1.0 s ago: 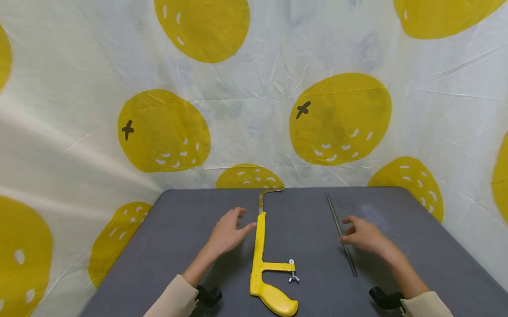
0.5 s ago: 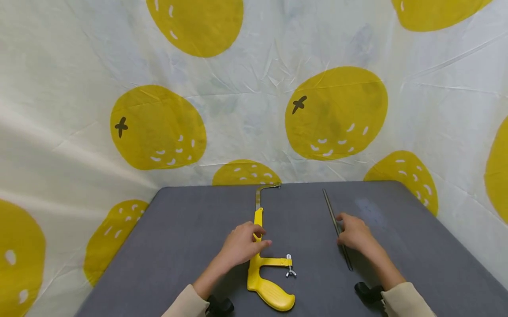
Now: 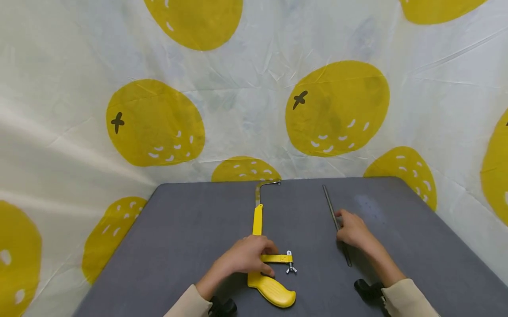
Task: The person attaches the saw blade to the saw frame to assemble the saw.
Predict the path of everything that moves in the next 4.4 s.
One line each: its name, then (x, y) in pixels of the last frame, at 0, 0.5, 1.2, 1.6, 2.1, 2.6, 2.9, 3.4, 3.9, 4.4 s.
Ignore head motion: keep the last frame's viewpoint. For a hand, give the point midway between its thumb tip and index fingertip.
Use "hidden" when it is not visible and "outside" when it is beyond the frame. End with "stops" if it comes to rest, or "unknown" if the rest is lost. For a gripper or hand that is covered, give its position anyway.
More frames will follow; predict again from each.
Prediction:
thin metal saw blade: (336, 225) (335, 226) (333, 224) (328, 222) (310, 215) (293, 215) (292, 217) stops
right hand: (345, 226) (345, 227) (342, 233) (335, 234) (316, 228) (302, 221) (301, 223) (301, 224) (300, 224) (298, 227)

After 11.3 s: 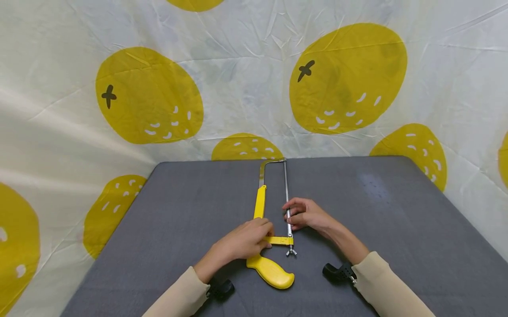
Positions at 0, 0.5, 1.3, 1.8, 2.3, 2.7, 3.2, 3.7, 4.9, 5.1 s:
right hand: (290, 216) (295, 207) (295, 207) (296, 207) (295, 207) (295, 208) (296, 210) (302, 225) (308, 257) (307, 257)

